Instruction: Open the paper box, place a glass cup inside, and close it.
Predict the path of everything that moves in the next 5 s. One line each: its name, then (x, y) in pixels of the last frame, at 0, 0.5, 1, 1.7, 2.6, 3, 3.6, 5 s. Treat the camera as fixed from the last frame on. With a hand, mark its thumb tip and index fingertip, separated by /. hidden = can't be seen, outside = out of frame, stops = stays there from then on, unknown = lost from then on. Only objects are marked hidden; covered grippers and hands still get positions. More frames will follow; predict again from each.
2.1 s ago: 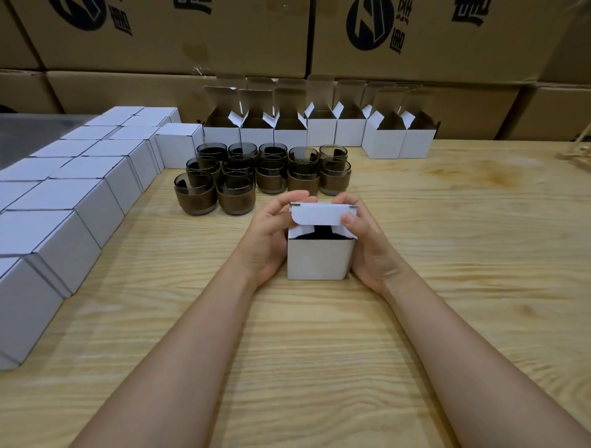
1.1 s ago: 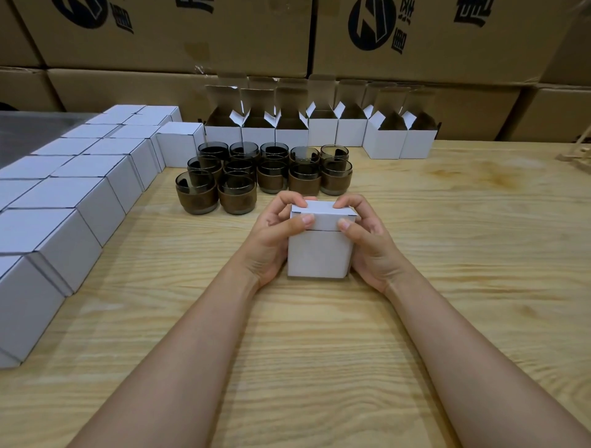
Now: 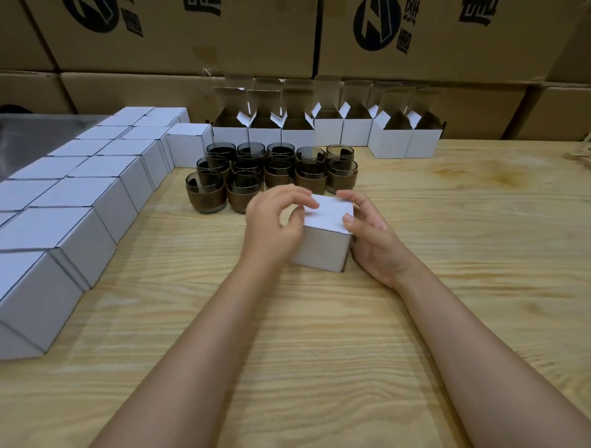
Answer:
white paper box: (321, 234) (264, 231) (168, 212) (172, 171) (180, 153) (177, 158) stops
white paper box: (297, 132) (297, 132) (297, 132) (297, 132) (297, 132) (297, 132) (297, 132) (307, 201)
left hand: (303, 212)/(316, 206) (280, 237)/(250, 229) (179, 210)/(152, 208) (184, 165)/(170, 165) (191, 151)/(183, 143) (272, 207)/(276, 214) (287, 226)/(288, 223) (322, 240)/(276, 176)
right hand: (340, 221)/(335, 197) (342, 203)/(323, 190) (343, 220)/(321, 201) (344, 217)/(323, 201) (345, 218)/(324, 203) (342, 216)/(324, 203) (332, 146)/(320, 147) (331, 220)/(319, 213)

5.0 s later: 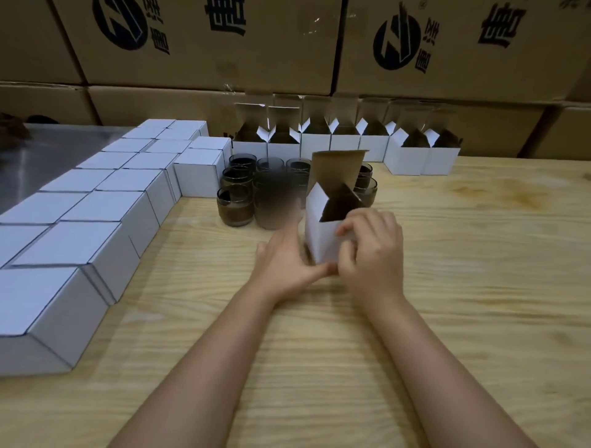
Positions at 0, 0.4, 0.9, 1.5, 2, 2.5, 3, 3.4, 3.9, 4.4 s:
white paper box: (332, 222) (335, 235) (339, 242) (334, 246) (335, 251) (335, 251) (340, 254) (342, 260) (340, 260) (345, 254)
smoked glass cup with brown sleeve: (272, 209) (272, 209) (272, 209) (272, 209) (272, 209) (272, 209) (272, 209) (272, 209) (271, 213) (314, 184)
left hand: (347, 262)/(299, 195) (343, 262)/(315, 206) (339, 266)/(317, 209) (301, 216)/(322, 226) (294, 241)/(308, 212) (315, 236)/(317, 208) (344, 263)/(325, 207) stops
right hand: (356, 242)/(344, 234) (365, 240)/(349, 229) (381, 211)/(377, 220) (369, 227)/(377, 236) (371, 232)/(349, 208) (365, 229)/(341, 213) (357, 199)/(339, 174) (283, 202)/(260, 175) (265, 208)/(259, 184) (308, 168)/(298, 145)

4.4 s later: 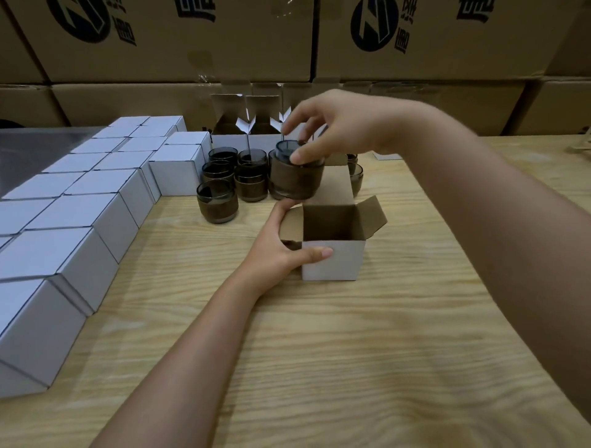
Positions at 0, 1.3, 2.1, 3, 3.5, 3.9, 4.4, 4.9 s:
smoked glass cup with brown sleeve: (295, 172) (335, 229) (330, 225) (330, 225) hidden hidden hidden hidden
left hand: (332, 252)/(308, 198) (329, 252)/(310, 196) (329, 252)/(307, 197) (334, 249)/(313, 212) (332, 250)/(307, 215) (329, 252)/(296, 223) (317, 225)/(298, 234) (314, 232)/(298, 236)
right hand: (288, 156)/(276, 132) (313, 231)/(326, 209) (351, 207)/(337, 205) (346, 212)/(351, 187) (352, 209)/(346, 204) (354, 218)/(352, 208) (346, 221)/(351, 211) (343, 230)/(349, 217)

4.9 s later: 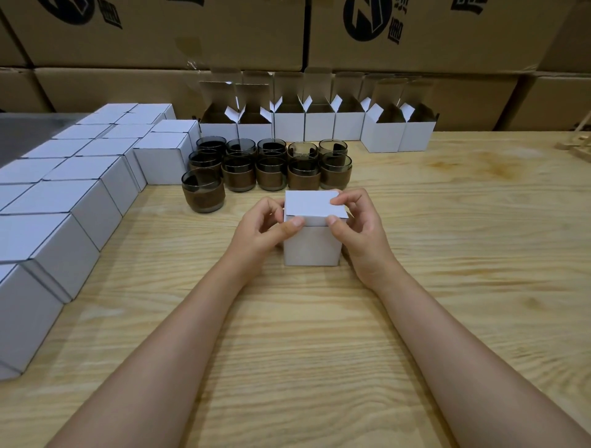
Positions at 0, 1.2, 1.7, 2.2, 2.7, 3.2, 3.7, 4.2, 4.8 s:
white paper box: (312, 230) (306, 221) (166, 217) (150, 178) (154, 169) stops
white paper box: (256, 125) (256, 125) (256, 125) (256, 125) (256, 125) (256, 125) (256, 125) (255, 124) (267, 86)
left hand: (297, 221)/(281, 225) (331, 230)/(302, 211) (174, 216)/(156, 215) (158, 176)/(146, 174) (152, 190)/(154, 155) (259, 231)/(270, 223) (265, 228)/(275, 219) stops
right hand: (327, 220)/(333, 207) (332, 209)/(323, 186) (336, 208)/(322, 194) (333, 210)/(324, 196) (333, 209)/(329, 194) (330, 211)/(323, 196) (268, 130)/(268, 143) (248, 125)/(262, 124) (290, 87)/(279, 90)

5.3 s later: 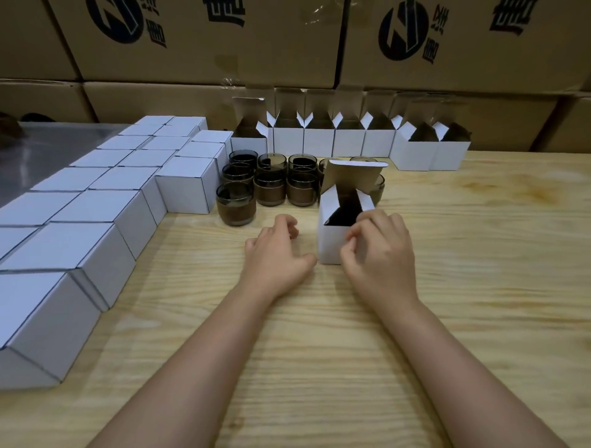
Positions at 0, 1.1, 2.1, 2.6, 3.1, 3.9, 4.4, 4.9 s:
white paper box: (345, 224) (334, 241) (332, 245) (332, 247) (333, 247) (320, 262) (327, 254) (335, 252)
smoked glass cup with brown sleeve: (235, 204) (235, 204) (235, 204) (235, 204) (235, 204) (234, 204) (236, 193) (336, 203)
left hand: (313, 257)/(299, 225) (340, 267)/(314, 201) (298, 223)/(304, 200) (298, 225)/(310, 200) (335, 255)/(309, 200) (321, 254)/(303, 208) (332, 254)/(307, 203) (331, 255)/(308, 200)
right hand: (357, 240)/(355, 239) (381, 222)/(369, 200) (369, 226)/(360, 189) (368, 222)/(351, 195) (368, 223)/(355, 196) (224, 202)/(237, 173) (228, 191)/(233, 164) (335, 198)/(327, 176)

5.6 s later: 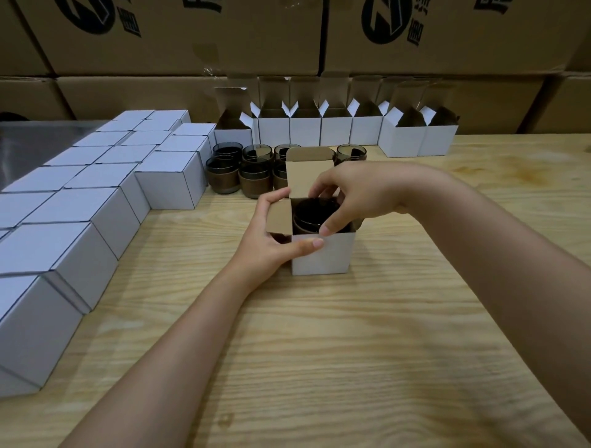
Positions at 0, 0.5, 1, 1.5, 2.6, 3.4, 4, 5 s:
white paper box: (322, 241) (322, 242) (322, 240) (322, 238) (319, 235) (319, 236) (314, 230) (155, 206)
left hand: (319, 244)/(293, 189) (319, 244)/(294, 191) (326, 247)/(295, 189) (324, 240)/(301, 200) (315, 239)/(280, 216) (300, 223)/(288, 222) (286, 217)/(303, 200) (180, 218)/(164, 205)
right hand: (315, 230)/(304, 196) (306, 213)/(298, 192) (336, 204)/(322, 195) (334, 212)/(323, 192) (326, 222)/(333, 200) (336, 219)/(329, 215) (334, 213)/(330, 187) (341, 211)/(325, 198)

